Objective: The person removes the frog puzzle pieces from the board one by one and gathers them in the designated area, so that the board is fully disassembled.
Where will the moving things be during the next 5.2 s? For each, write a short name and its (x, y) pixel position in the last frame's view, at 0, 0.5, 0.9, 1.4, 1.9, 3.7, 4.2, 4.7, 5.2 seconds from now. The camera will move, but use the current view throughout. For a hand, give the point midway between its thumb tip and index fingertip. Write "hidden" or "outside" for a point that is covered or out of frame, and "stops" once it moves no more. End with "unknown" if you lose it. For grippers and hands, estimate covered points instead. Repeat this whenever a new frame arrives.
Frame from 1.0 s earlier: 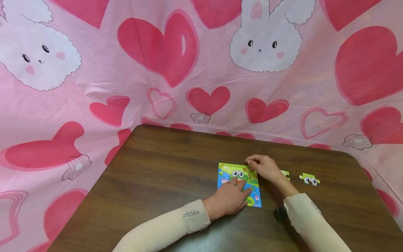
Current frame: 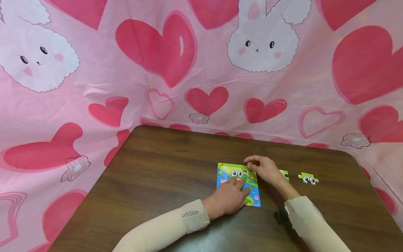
green puzzle piece with tree: (249, 172) (248, 173) (248, 172) (249, 170) (254, 169) (313, 175) (322, 179) (332, 184) (331, 183)
right hand: (247, 165) (248, 168) (246, 169) (248, 165) (253, 164) (311, 166) unknown

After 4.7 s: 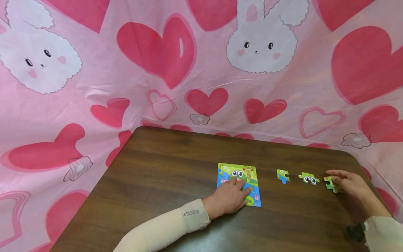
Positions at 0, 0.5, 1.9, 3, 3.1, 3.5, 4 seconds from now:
left hand: (251, 199) (250, 199) (250, 199) (245, 205) (245, 206) (246, 209) (254, 212)
right hand: (333, 177) (333, 178) (335, 169) (280, 156) (276, 157) (257, 159) (241, 162)

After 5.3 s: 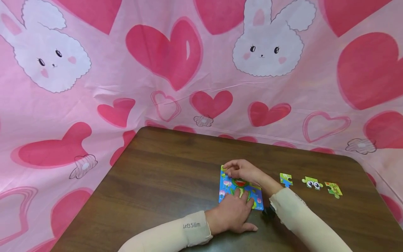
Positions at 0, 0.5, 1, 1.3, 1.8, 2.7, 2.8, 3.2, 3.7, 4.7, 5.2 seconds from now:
blue puzzle piece with pink lotus: (227, 183) (227, 182) (228, 181) (229, 180) (242, 175) (270, 182) (273, 183) (281, 189) (288, 196) stops
right hand: (226, 173) (227, 176) (227, 179) (228, 176) (241, 170) (269, 177) (272, 178) (281, 184) (288, 190) (291, 188) (296, 185)

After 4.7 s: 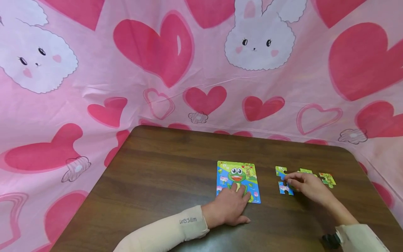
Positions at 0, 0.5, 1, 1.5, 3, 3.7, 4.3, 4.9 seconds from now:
right hand: (286, 181) (291, 177) (284, 171) (266, 166) (232, 167) stops

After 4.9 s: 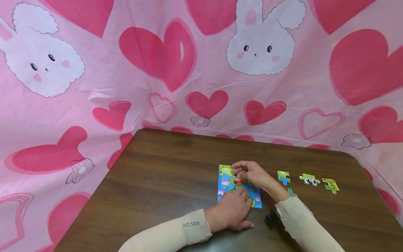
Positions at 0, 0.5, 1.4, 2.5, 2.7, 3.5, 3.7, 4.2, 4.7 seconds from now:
puzzle piece with frog's mouth: (239, 181) (238, 181) (242, 180) (281, 179) (287, 182) (307, 192) (311, 195) (313, 198) (314, 198)
right hand: (235, 173) (232, 176) (239, 171) (277, 169) (284, 172) (304, 183) (307, 185) (312, 189) (315, 191)

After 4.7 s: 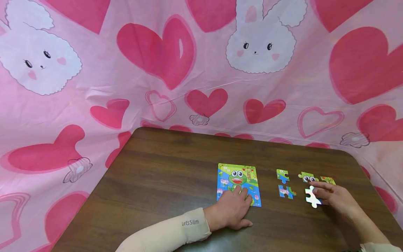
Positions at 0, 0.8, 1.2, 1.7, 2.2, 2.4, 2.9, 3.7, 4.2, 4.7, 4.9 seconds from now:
right hand: (313, 189) (319, 188) (320, 188) (314, 181) (294, 176) (287, 176) (273, 171) (252, 168) (247, 168) (242, 171) (241, 172)

